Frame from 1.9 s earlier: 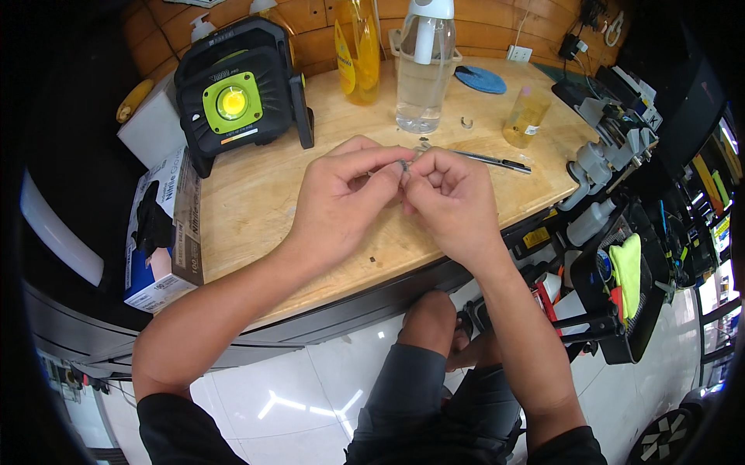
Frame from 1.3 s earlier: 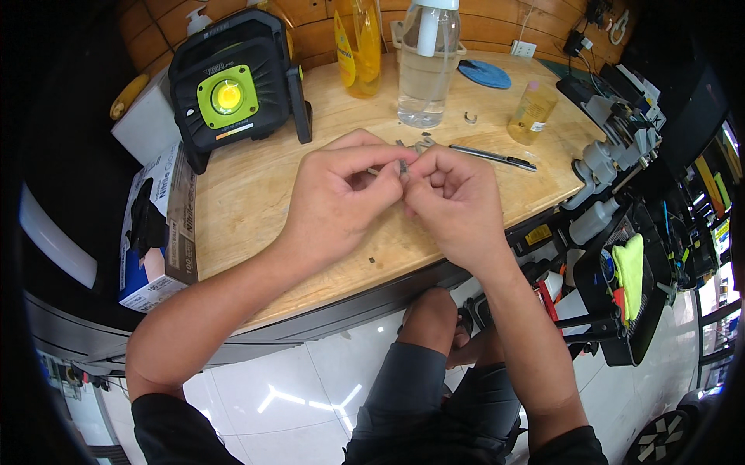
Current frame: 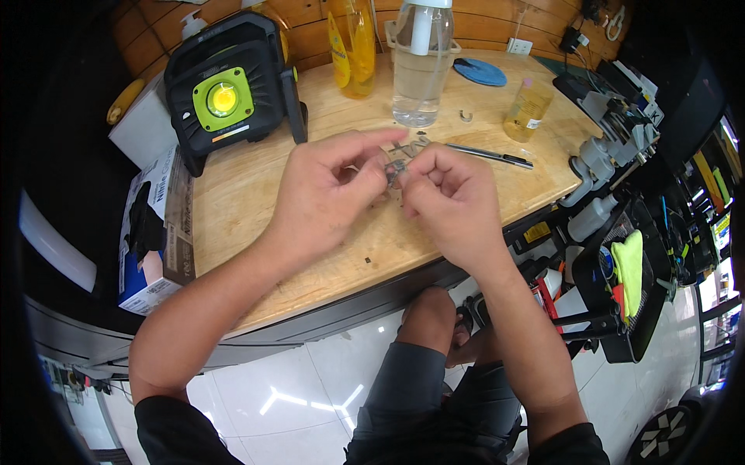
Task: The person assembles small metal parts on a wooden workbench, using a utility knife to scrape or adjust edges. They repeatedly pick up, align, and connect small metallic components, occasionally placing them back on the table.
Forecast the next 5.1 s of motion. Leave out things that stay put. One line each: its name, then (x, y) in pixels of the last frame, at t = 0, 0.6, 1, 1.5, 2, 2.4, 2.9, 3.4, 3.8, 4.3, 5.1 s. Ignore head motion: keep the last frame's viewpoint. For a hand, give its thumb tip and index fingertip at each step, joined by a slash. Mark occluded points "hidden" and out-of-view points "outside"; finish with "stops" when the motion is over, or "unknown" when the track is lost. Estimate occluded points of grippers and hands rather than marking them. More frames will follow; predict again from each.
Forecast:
small chrome metal piece: (395, 172) (393, 177) (391, 177) (391, 174) (391, 178) (396, 180) (394, 176) (394, 166) (393, 158) stops
left hand: (380, 168)/(398, 154) (377, 177)/(386, 161) (376, 187)/(368, 178) (369, 177)/(372, 167) (372, 184)/(380, 168) (372, 180)/(378, 168) (370, 186)/(372, 174) (376, 183)/(374, 172) (367, 131)/(351, 158) (388, 156)/(387, 167) (376, 161)/(374, 160)
right hand: (400, 180)/(404, 186) (396, 180)/(402, 192) (393, 186)/(400, 196) (397, 184)/(404, 196) (396, 183)/(404, 197) (395, 185)/(404, 197) (396, 185)/(402, 197) (399, 186)/(403, 195) (403, 165)/(394, 174) (406, 163)/(398, 172) (401, 168)/(401, 178)

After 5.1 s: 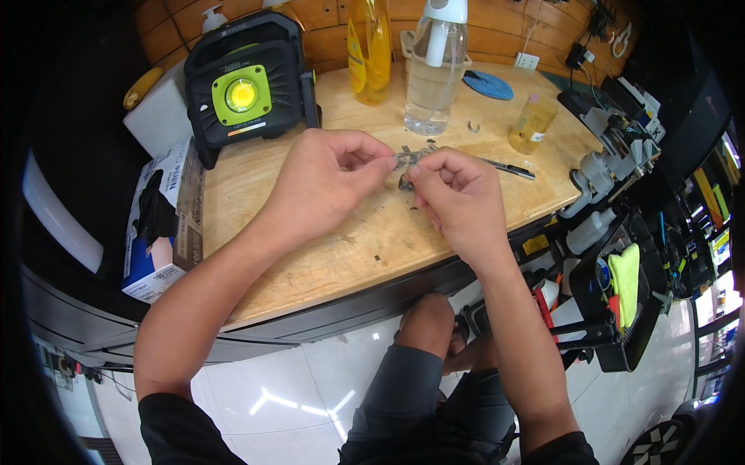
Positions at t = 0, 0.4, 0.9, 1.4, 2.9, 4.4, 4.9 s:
small chrome metal piece: (406, 162) (403, 168) (395, 173) (443, 152) hidden hidden hidden
small chrome metal piece: hidden hidden hidden hidden hidden (414, 175) (413, 193)
left hand: (389, 165)/(386, 164) (385, 171)/(383, 169) (372, 175)/(373, 165) (356, 164)/(346, 157) (382, 174)/(371, 176) (404, 165)/(405, 176) (406, 173)/(397, 195)
right hand: (411, 172)/(411, 182) (404, 187)/(407, 192) (398, 194)/(404, 197) (464, 157)/(455, 169) (462, 97)/(472, 112) (432, 147)/(420, 150) (424, 183)/(417, 186)

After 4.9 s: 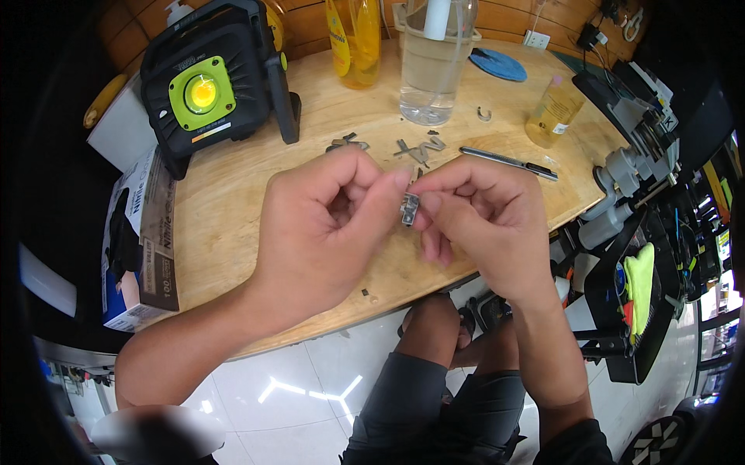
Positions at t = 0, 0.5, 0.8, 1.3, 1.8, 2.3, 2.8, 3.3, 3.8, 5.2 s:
small chrome metal piece: (410, 209) (418, 202) (408, 182) (409, 188) (405, 185) (406, 182) (412, 208) (414, 222) (406, 196) (406, 184)
left hand: (400, 183)/(389, 211) (411, 178)/(404, 220) (406, 183)/(414, 225) (401, 186)/(414, 221) (399, 183)/(408, 220) (405, 190)/(402, 219) (401, 218)/(394, 206) (399, 216)/(403, 204) (409, 217)/(393, 214) (403, 202)/(382, 222)
right hand: (424, 196)/(415, 199) (429, 191)/(424, 197) (431, 181)/(418, 185) (422, 194)/(416, 194) (424, 194)/(415, 195) (422, 184)/(415, 193) (418, 189)/(421, 204) (418, 199)/(423, 206) (421, 190)/(416, 191) (420, 186)/(417, 192)

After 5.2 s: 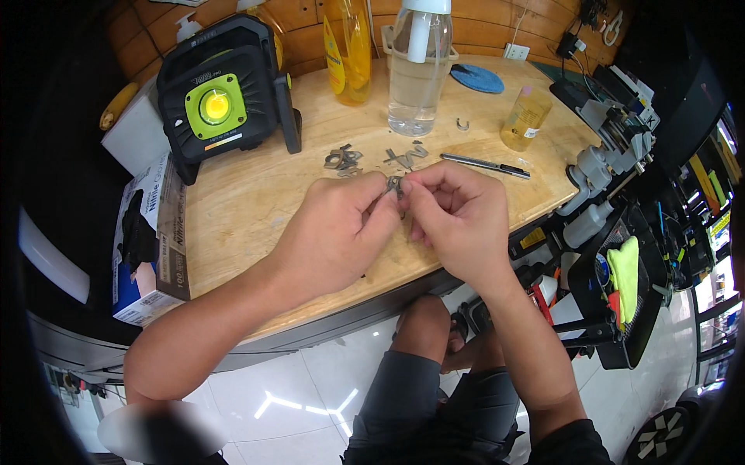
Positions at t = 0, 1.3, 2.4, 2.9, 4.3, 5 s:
left hand: (392, 199)/(375, 218) (381, 171)/(383, 213) (380, 194)/(380, 184) (369, 200)/(369, 190) (368, 151)/(356, 151) (386, 201)/(380, 193)
right hand: (406, 186)/(404, 192) (407, 186)/(408, 194) (400, 187)/(409, 201) (397, 191)/(405, 203) (412, 174)/(416, 190) (410, 178)/(418, 198)

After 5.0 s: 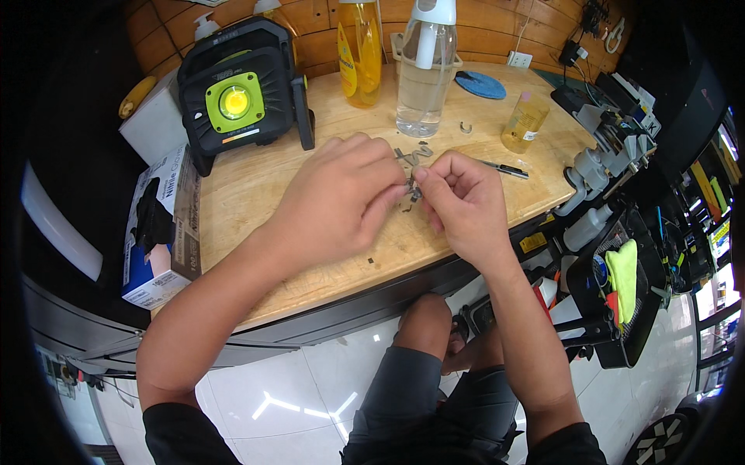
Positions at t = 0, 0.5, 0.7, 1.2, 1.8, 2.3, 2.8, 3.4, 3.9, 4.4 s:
left hand: (394, 194)/(389, 186) (394, 202)/(398, 186) (392, 204)/(396, 188) (370, 173)/(359, 171) (396, 177)/(384, 198) (402, 177)/(391, 203) (401, 178)/(385, 197) (408, 184)/(391, 207) stops
right hand: (416, 174)/(424, 192) (418, 174)/(428, 196) (415, 179)/(428, 198) (416, 176)/(422, 193) (416, 182)/(412, 192) (407, 189)/(415, 200) (418, 192)/(409, 194) stops

